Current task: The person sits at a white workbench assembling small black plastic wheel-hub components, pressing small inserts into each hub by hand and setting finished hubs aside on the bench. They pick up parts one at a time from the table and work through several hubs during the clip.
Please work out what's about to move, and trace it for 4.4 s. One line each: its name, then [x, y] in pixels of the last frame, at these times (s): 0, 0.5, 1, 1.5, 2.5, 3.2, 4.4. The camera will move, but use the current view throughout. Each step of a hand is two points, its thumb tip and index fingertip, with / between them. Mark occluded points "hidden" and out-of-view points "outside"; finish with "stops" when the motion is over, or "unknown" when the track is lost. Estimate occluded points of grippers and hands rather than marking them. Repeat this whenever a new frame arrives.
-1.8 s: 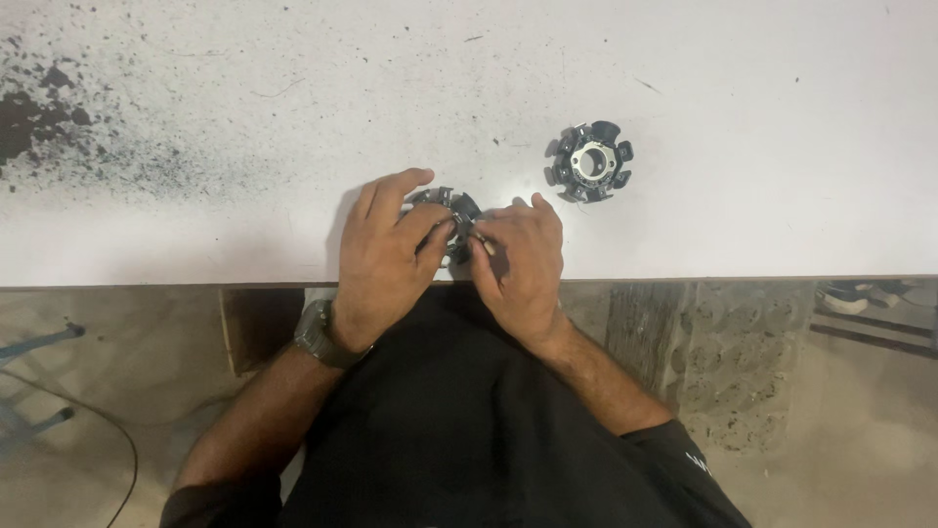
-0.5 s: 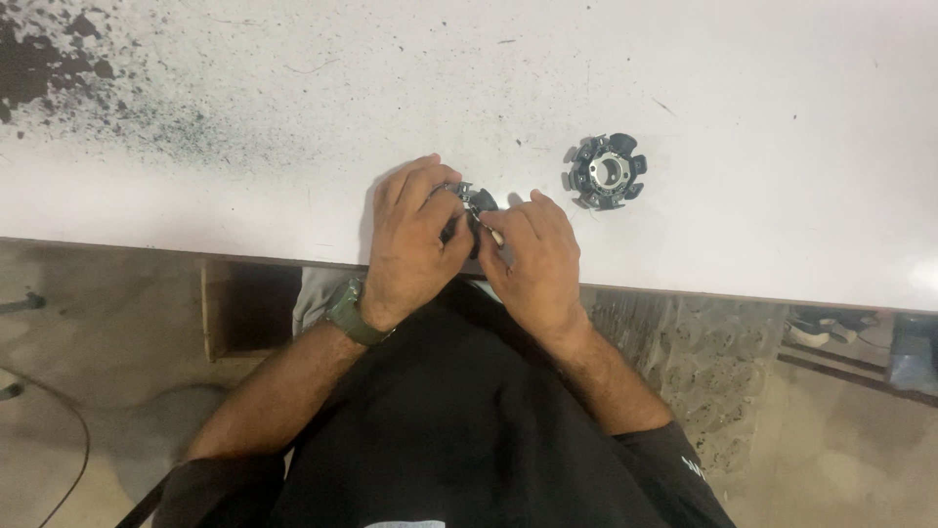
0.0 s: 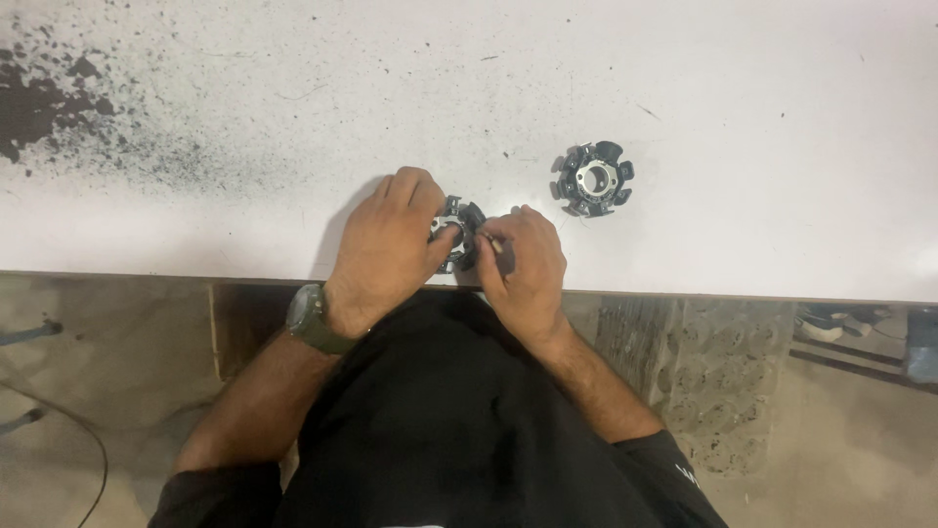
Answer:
black notched hub with metal centre: [447, 235] [430, 217] [440, 184] [438, 127] [459, 102] [447, 67] [520, 53]
black notched hub with metal centre: [595, 179] [595, 179] [595, 179] [595, 179] [595, 179] [595, 179] [503, 23]
small blade with taped handle: [494, 245] [472, 227] [466, 214] [463, 170] [487, 146] hidden [444, 64]
left hand: [448, 232]/[436, 202] [422, 206]/[420, 192] [421, 170]/[423, 154] [417, 116]/[417, 100] [442, 103]/[440, 81] outside [153, 5]/outside
right hand: [482, 237]/[488, 228] [463, 217]/[470, 207] [456, 200]/[460, 183] [449, 145]/[453, 126] [473, 112]/[476, 89] [476, 70]/[479, 48] [486, 95]/[516, 61]

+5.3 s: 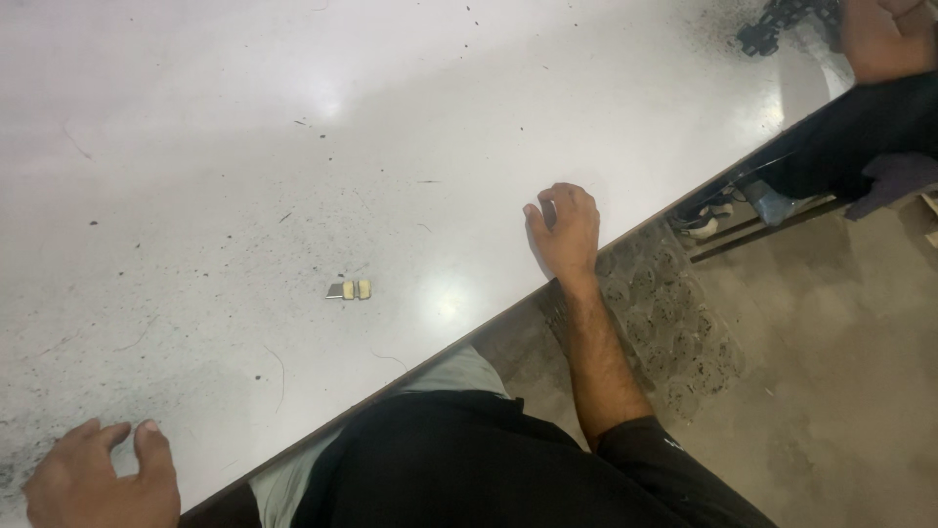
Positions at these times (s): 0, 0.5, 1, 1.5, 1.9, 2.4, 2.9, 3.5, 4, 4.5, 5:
black notched hub with metal centre: hidden hidden outside [136, 406] [331, 416] [341, 394] [367, 375] [368, 368] [383, 375] stops
small blade with taped handle: [350, 290] [350, 290] [384, 297] [368, 320] [375, 308] [416, 325] [425, 312] [425, 305] [420, 356] [422, 369] [417, 369]
left hand: [142, 418]/[111, 426] [162, 409]/[140, 423] [168, 419]/[147, 427] [226, 357]/[146, 345] [355, 422]/[329, 349] [345, 439]/[305, 369] [391, 404]/[326, 343] [381, 372]/[363, 360] [385, 372]/[374, 364] stops
right hand: [524, 203]/[540, 190] [534, 204]/[547, 194] [383, 313]/[378, 292] [389, 329]/[387, 317] [400, 320]/[398, 305] [425, 334]/[425, 330] [430, 322]/[431, 310] [429, 314]/[427, 301] [419, 366]/[418, 351] [406, 372]/[402, 361] [403, 373]/[398, 362]

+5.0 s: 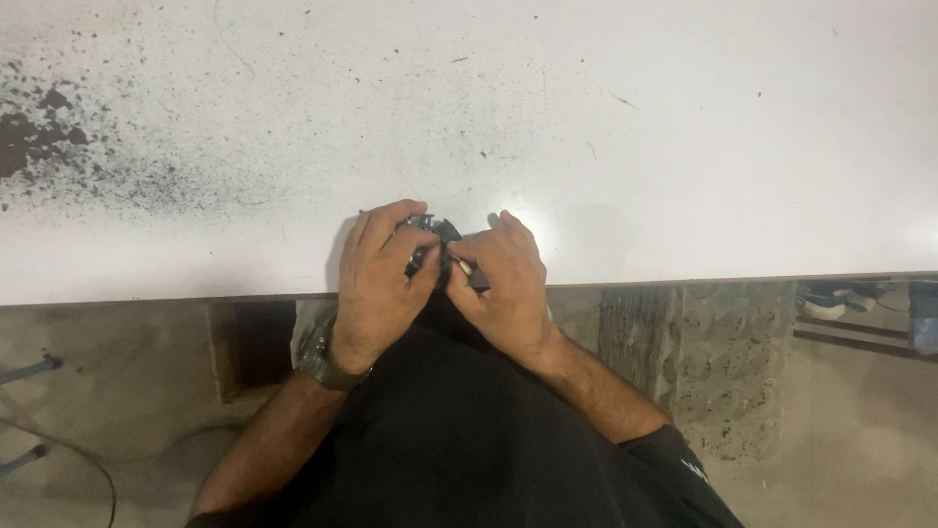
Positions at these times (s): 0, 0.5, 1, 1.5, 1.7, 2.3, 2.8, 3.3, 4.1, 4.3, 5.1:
black notched hub with metal centre: [429, 251] [433, 248] [436, 244] [435, 250] [438, 250] [433, 251] [436, 248] [437, 246] [839, 110] hidden hidden
small blade with taped handle: [466, 268] [466, 272] [468, 266] [488, 248] [480, 253] [475, 257] [466, 256] [463, 259] [798, 180] [775, 176] [773, 179]
left hand: [434, 253]/[430, 242] [431, 250]/[425, 244] [431, 244]/[425, 240] [433, 225]/[423, 207] [437, 227]/[434, 216] [424, 235]/[424, 220] [422, 237]/[421, 224] [413, 243]/[411, 231] [269, 235]/[264, 232] [248, 237]/[249, 234] [250, 244]/[253, 242]
right hand: [454, 264]/[457, 251] [454, 267]/[456, 252] [454, 262]/[454, 245] [475, 250]/[483, 240] [467, 248]/[475, 236] [460, 254]/[468, 242] [449, 256]/[455, 238] [446, 254]/[451, 241] [782, 168]/[806, 166] [773, 167]/[798, 163] [770, 168]/[795, 165]

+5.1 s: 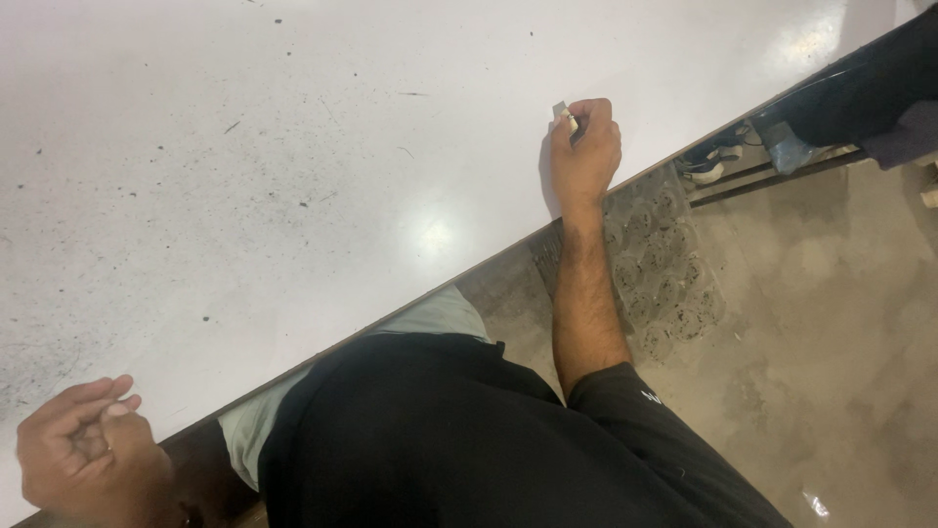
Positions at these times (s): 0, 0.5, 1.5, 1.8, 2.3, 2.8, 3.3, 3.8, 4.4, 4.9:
small blade with taped handle: [566, 117] [570, 111] [290, 336] [285, 339] [306, 293] [380, 232] [415, 241] [412, 233] [380, 215] [228, 211]
left hand: [106, 414]/[106, 411] [225, 460]/[235, 459] [129, 209]/[76, 186] [213, 315]/[181, 305] [173, 441]/[121, 422] [201, 352]/[161, 345] [223, 359]/[196, 351] [228, 354]/[200, 343] [201, 331]/[167, 326] [182, 329]/[147, 322]
right hand: [559, 109]/[575, 99] [572, 112]/[579, 99] [275, 344]/[263, 326] [282, 351]/[274, 336] [329, 293]/[309, 299] [388, 255]/[388, 243] [407, 266]/[405, 258] [406, 253]/[411, 244] [383, 221]/[383, 224] [227, 234]/[227, 224]

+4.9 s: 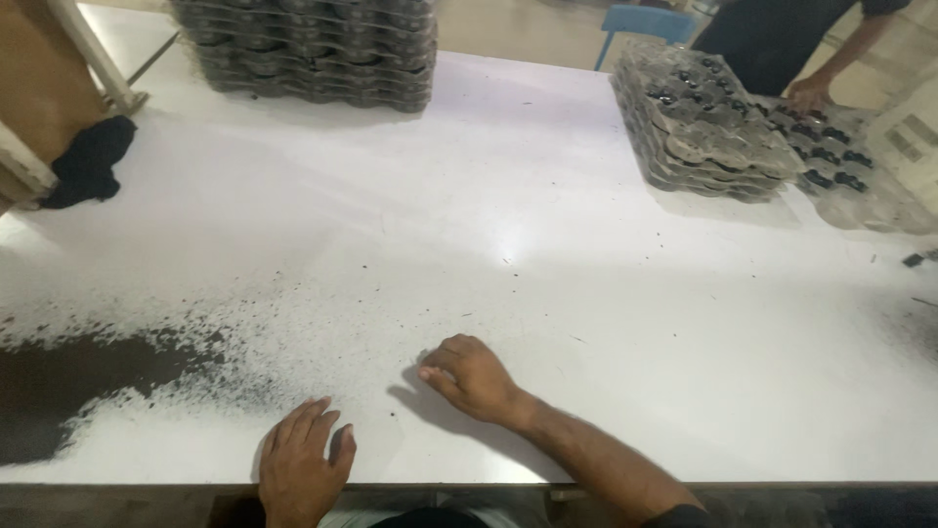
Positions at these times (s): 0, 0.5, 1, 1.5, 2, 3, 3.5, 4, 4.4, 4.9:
small blade with taped handle: [427, 362] [428, 368] [422, 382] [425, 384] [436, 369] [464, 330] [400, 406] [409, 373] [416, 361] [426, 370]
left hand: [350, 422]/[336, 407] [357, 423]/[334, 408] [394, 429]/[367, 404] [381, 445]/[365, 418] [543, 508]/[545, 465] [477, 438]/[468, 430] [529, 347]/[514, 342] [534, 368]/[522, 350] [523, 380]/[519, 355] [342, 482]/[338, 445]
right hand: [419, 375]/[419, 370] [413, 393]/[412, 382] [411, 402]/[408, 393] [414, 401]/[415, 394] [425, 383]/[428, 374] [444, 339]/[447, 317] [388, 502]/[369, 412] [404, 429]/[382, 377] [409, 436]/[396, 362] [414, 400]/[414, 378]

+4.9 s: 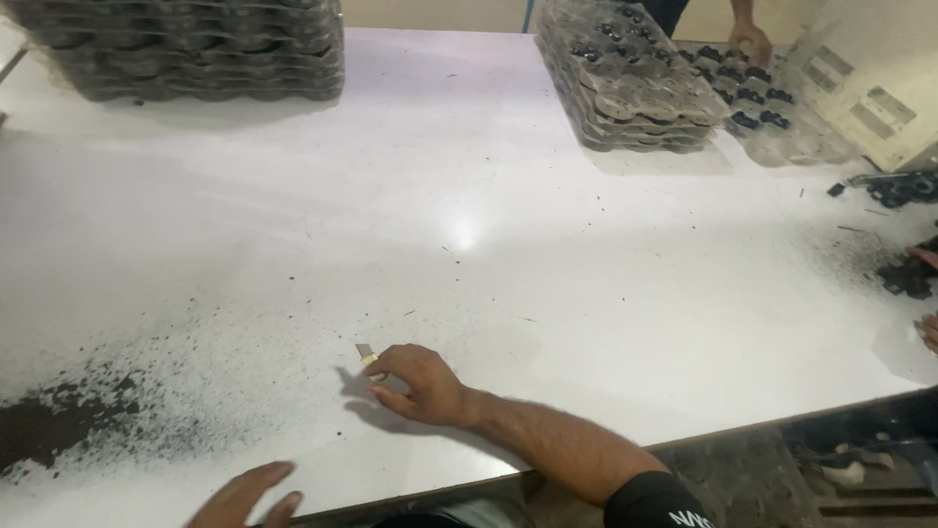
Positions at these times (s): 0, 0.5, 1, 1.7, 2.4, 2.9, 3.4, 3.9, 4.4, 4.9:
small blade with taped handle: [369, 359] [372, 363] [362, 381] [364, 394] [363, 395] [368, 385] [383, 367] [384, 361] [420, 350] [454, 417]
small black plastic part: hidden hidden hidden hidden hidden outside outside outside [142, 369] hidden
left hand: [303, 487]/[296, 450] [184, 422]/[126, 419] [187, 431]/[161, 435] [238, 424]/[210, 416] [218, 398]/[184, 403] [197, 442]/[171, 446] [187, 427]/[160, 429] [84, 399]/[34, 390] [151, 373]/[154, 358] [402, 453]/[402, 439]
right hand: [361, 392]/[358, 370] [358, 381]/[358, 369] [362, 409]/[360, 390] [361, 423]/[351, 403] [363, 420]/[357, 402] [365, 406]/[365, 394] [383, 379]/[380, 365] [386, 369]/[382, 350] [423, 356]/[421, 344] [463, 428]/[454, 417]

